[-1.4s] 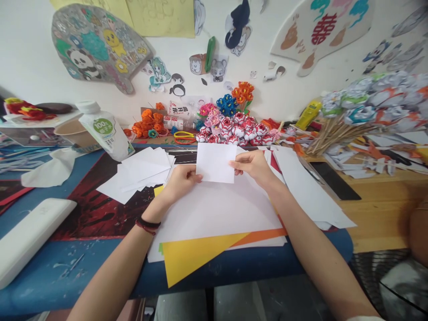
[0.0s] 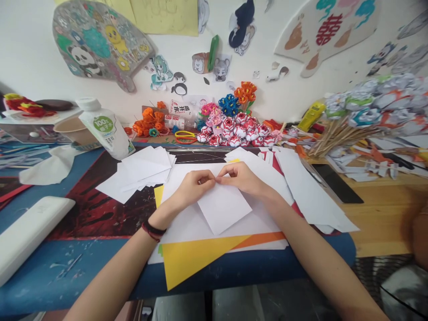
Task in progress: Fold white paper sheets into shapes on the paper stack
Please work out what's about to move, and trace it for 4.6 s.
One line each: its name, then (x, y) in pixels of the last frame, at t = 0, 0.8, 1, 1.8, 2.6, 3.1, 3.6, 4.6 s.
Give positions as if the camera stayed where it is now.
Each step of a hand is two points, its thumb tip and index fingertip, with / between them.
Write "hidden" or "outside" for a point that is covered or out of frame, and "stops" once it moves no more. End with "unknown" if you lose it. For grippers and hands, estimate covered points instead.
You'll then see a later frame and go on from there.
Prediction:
folded white paper sheet: (223, 207) (213, 192) (216, 203) (210, 177) (224, 201) (235, 186) (225, 182) (230, 167)
left hand: (215, 181)/(215, 186) (210, 171)/(207, 178) (215, 175)/(210, 184) (198, 160)/(196, 163) (215, 180)/(214, 185) (201, 174)/(199, 180) (207, 168)/(204, 172) (208, 171)/(213, 160)
right hand: (216, 181)/(217, 181) (225, 175)/(225, 177) (221, 181)/(220, 183) (228, 164)/(228, 173) (222, 175)/(223, 178) (235, 161)/(235, 165) (231, 164)/(230, 169) (238, 157)/(240, 163)

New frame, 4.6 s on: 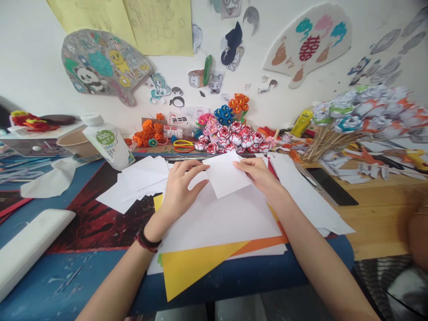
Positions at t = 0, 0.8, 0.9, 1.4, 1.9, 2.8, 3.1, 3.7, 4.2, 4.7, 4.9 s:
folded white paper sheet: (226, 174) (224, 177) (224, 179) (227, 179) (229, 183) (225, 179) (220, 174) (214, 170) (215, 176) stops
left hand: (206, 179)/(209, 168) (205, 184)/(208, 181) (205, 184)/(207, 183) (204, 184)/(209, 182) (215, 195)/(217, 182) (214, 189)/(215, 189) (210, 182)/(207, 187) (200, 171)/(194, 180) (203, 172)/(203, 176) (200, 175)/(198, 179) (199, 175)/(198, 179)
right hand: (233, 164)/(236, 170) (231, 169)/(233, 174) (231, 169)/(233, 175) (232, 168)/(231, 172) (230, 171)/(228, 174) (228, 172)/(225, 175) (231, 166)/(225, 170) (233, 171)/(230, 167) (231, 171)/(221, 164) (233, 161)/(225, 162) (233, 161)/(226, 162)

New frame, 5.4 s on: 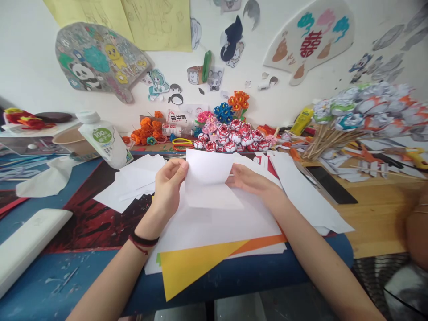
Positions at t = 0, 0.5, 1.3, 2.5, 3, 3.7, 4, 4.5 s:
folded white paper sheet: (210, 179) (211, 176) (206, 183) (217, 185) (219, 186) (220, 206) (224, 214) (226, 219)
left hand: (189, 164)/(187, 167) (190, 164)/(187, 167) (186, 164)/(184, 167) (215, 185)/(214, 160) (213, 183)/(212, 170) (214, 183)/(214, 188) (218, 187)/(215, 193) (217, 191)/(216, 195)
right hand: (230, 168)/(216, 168) (232, 168)/(212, 173) (219, 190)/(210, 171) (221, 180)/(218, 171) (225, 175)/(233, 171) (218, 181)/(222, 185) (215, 185)/(218, 188) (213, 188)/(220, 191)

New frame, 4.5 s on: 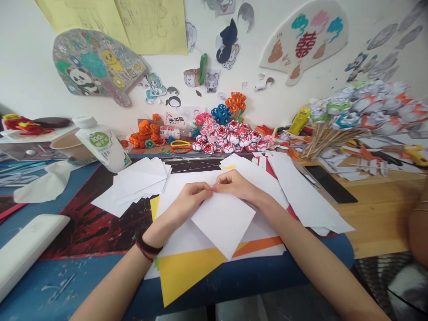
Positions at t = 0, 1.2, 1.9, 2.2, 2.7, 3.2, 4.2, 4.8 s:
folded white paper sheet: (224, 222) (208, 200) (212, 213) (197, 197) (207, 190) (215, 212) (215, 201) (203, 210)
left hand: (215, 193)/(213, 197) (204, 178)/(196, 185) (211, 182)/(207, 190) (191, 169)/(188, 176) (195, 175)/(193, 177) (209, 188)/(208, 193) (205, 180)/(200, 186) (200, 180)/(193, 188)
right hand: (211, 191)/(218, 193) (223, 178)/(224, 184) (216, 188)/(218, 192) (224, 186)/(227, 190) (216, 174)/(219, 179) (212, 186)/(212, 188) (225, 177)/(227, 181) (223, 191)/(224, 194)

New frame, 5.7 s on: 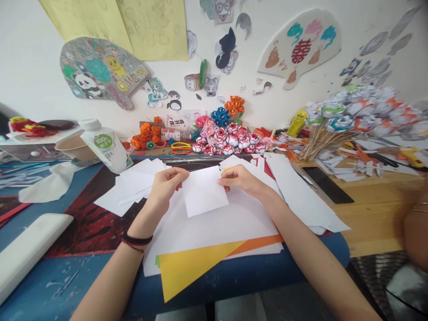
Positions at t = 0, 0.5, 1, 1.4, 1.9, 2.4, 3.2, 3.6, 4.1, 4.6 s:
folded white paper sheet: (205, 192) (218, 199) (224, 208) (225, 208) (230, 199) (235, 186) (215, 179) (212, 169) (216, 174) (221, 203)
left hand: (191, 173)/(189, 176) (205, 186)/(202, 191) (208, 190)/(206, 197) (207, 191)/(205, 197) (202, 192)/(201, 198) (208, 186)/(211, 176) (195, 175)/(196, 176) (194, 172)/(195, 179) (199, 176)/(201, 185) (205, 182)/(203, 169)
right hand: (219, 183)/(223, 187) (217, 182)/(218, 185) (215, 183)/(216, 184) (216, 183)/(216, 184) (223, 174)/(224, 178) (231, 164)/(233, 168) (234, 153)/(219, 165) (218, 173)/(214, 162) (221, 167)/(218, 166) (217, 183)/(219, 184)

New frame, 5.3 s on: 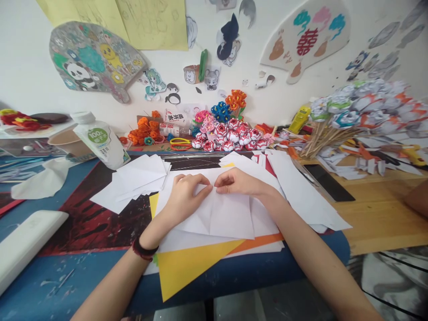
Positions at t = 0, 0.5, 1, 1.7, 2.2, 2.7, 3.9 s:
folded white paper sheet: (217, 214) (222, 206) (226, 220) (229, 215) (216, 203) (214, 209) (215, 208)
left hand: (210, 187)/(209, 188) (212, 204)/(208, 184) (217, 224)/(217, 210) (221, 222)/(227, 214) (205, 186)/(204, 185) (206, 185)/(208, 187) (207, 181)/(208, 185)
right hand: (217, 192)/(214, 192) (217, 186)/(220, 190) (220, 187)/(221, 192) (213, 185)/(214, 192) (215, 178)/(214, 182) (213, 184)/(211, 188) (211, 182)/(211, 186)

